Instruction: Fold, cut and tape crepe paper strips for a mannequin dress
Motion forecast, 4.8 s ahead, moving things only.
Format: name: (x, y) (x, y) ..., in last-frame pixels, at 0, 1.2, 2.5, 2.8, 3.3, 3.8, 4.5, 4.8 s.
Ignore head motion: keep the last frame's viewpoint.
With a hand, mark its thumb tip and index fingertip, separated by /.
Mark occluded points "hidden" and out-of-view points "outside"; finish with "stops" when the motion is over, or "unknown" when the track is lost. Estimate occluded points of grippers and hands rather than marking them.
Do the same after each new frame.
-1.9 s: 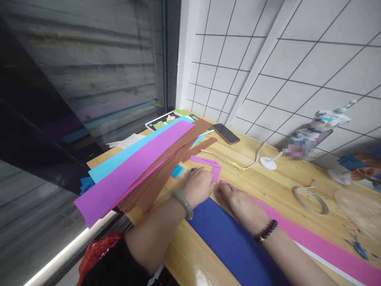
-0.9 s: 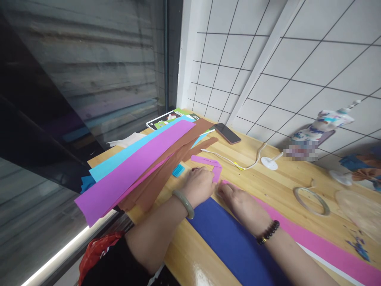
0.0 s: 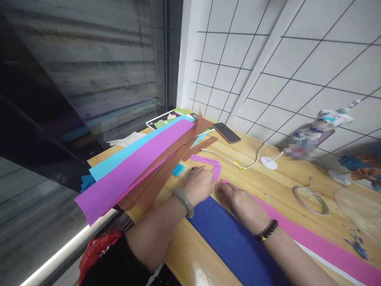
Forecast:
right hand: (222, 194)/(221, 196) (223, 195)/(221, 197) (223, 200)/(217, 197) stops

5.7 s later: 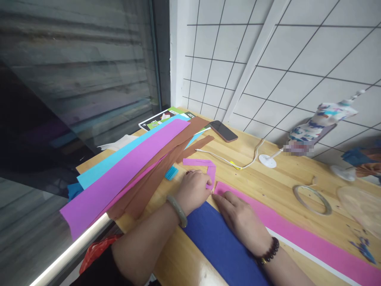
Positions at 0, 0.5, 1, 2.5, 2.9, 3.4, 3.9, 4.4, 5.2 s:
right hand: (220, 205)/(214, 200) (220, 206)/(213, 200) (220, 207)/(213, 200) (216, 196)/(218, 200) stops

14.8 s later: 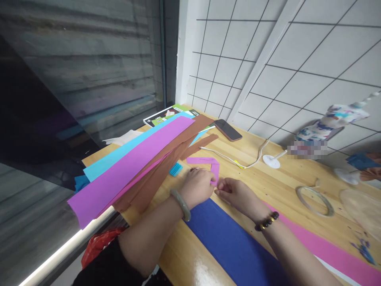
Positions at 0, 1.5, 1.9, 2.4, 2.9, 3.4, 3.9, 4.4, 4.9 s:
white tape backing strip: (324, 265) (299, 255) (299, 254) (300, 255) (302, 256) (309, 259) (321, 263) (355, 280) outside
left hand: (212, 185)/(216, 185) (213, 185)/(215, 186) (213, 184)/(215, 185) (212, 184)/(214, 185) (214, 188)/(215, 185) (220, 191)/(216, 183) (206, 179)/(209, 178) (213, 177)/(217, 178) (217, 184)/(220, 185)
right hand: (217, 193)/(220, 194) (220, 194)/(219, 199) (221, 195)/(218, 200) (223, 196)/(223, 202) (226, 198)/(227, 205) (225, 198)/(219, 197) (237, 212)/(234, 212) (257, 220)/(253, 219) (280, 229)/(275, 226)

